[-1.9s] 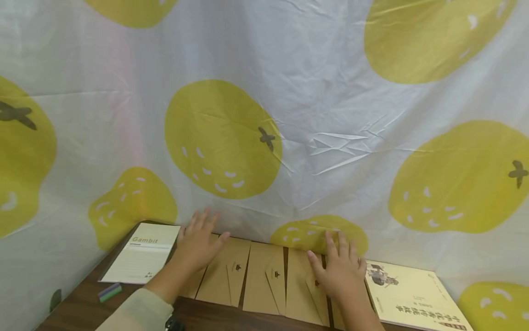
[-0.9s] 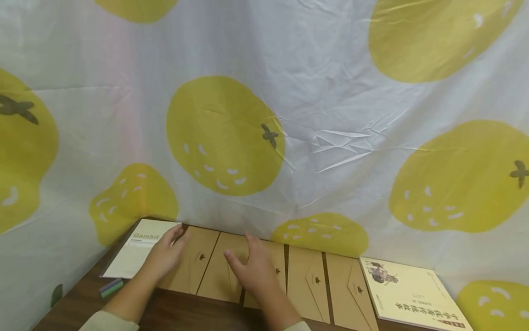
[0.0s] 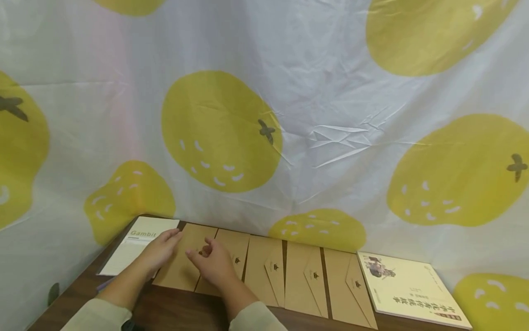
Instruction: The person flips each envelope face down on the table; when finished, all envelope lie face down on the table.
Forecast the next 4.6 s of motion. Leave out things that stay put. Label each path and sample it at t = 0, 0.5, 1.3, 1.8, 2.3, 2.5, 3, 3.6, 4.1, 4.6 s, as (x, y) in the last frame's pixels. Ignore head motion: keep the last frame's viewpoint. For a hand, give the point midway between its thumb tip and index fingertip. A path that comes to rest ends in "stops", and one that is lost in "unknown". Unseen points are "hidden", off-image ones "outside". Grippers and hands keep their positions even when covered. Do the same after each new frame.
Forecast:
left hand: (189, 226) (188, 227) (188, 226) (185, 229) (196, 226) (200, 227) (199, 228) (203, 231) (195, 236) (190, 233)
right hand: (204, 238) (207, 238) (207, 239) (204, 242) (200, 234) (201, 232) (199, 234) (200, 232) (212, 243) (213, 249)

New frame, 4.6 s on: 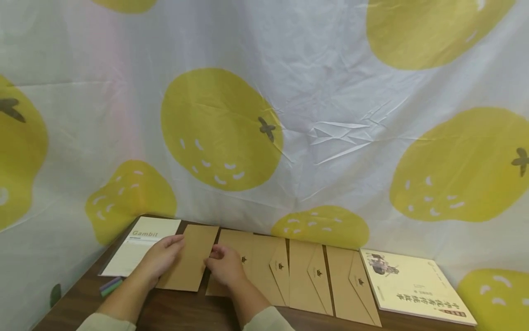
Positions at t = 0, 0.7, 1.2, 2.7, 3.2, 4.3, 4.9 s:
left hand: (192, 233) (220, 238) (226, 243) (228, 246) (235, 248) (235, 237) (220, 239)
right hand: (215, 248) (253, 242) (256, 245) (257, 246) (250, 243) (242, 244) (249, 245)

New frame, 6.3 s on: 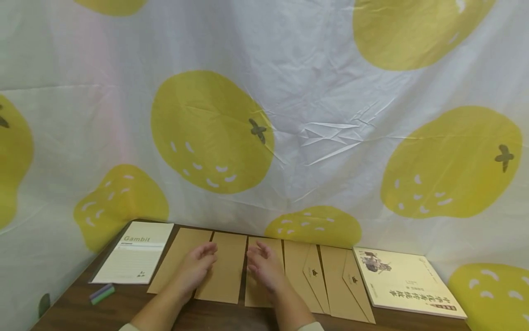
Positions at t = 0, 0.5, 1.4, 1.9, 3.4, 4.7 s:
left hand: (223, 244) (248, 248) (258, 251) (258, 253) (267, 243) (252, 248)
right hand: (257, 241) (285, 243) (290, 249) (291, 250) (279, 248) (291, 248)

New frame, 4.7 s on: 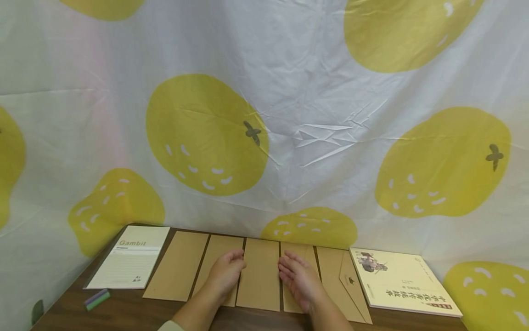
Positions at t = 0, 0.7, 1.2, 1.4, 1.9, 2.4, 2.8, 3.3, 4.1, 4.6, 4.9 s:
left hand: (249, 250) (284, 257) (290, 260) (291, 260) (291, 260) (299, 264) (304, 263) (309, 255) (288, 257) (289, 261) (293, 262)
right hand: (288, 249) (326, 247) (327, 252) (326, 253) (327, 256) (324, 257) (323, 252) (311, 251) (319, 255) (323, 251) (325, 250)

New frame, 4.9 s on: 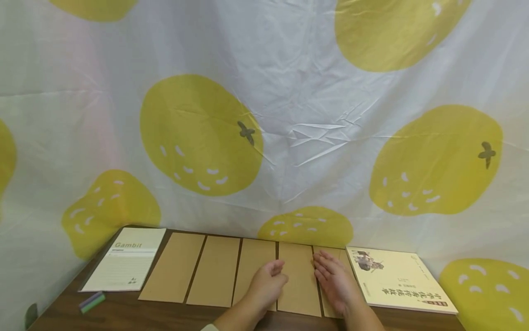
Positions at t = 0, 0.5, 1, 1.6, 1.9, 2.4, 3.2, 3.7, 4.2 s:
left hand: (289, 262) (311, 263) (323, 271) (326, 273) stops
right hand: (322, 249) (352, 248) (359, 255) (353, 257) (353, 258) (352, 259) (359, 263) (354, 264) (353, 262)

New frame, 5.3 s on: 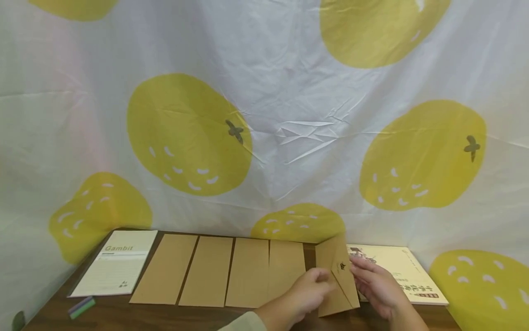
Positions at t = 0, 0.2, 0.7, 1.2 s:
left hand: (333, 273) (339, 268) (337, 262) (322, 262)
right hand: (347, 256) (345, 252) (335, 257) (340, 257)

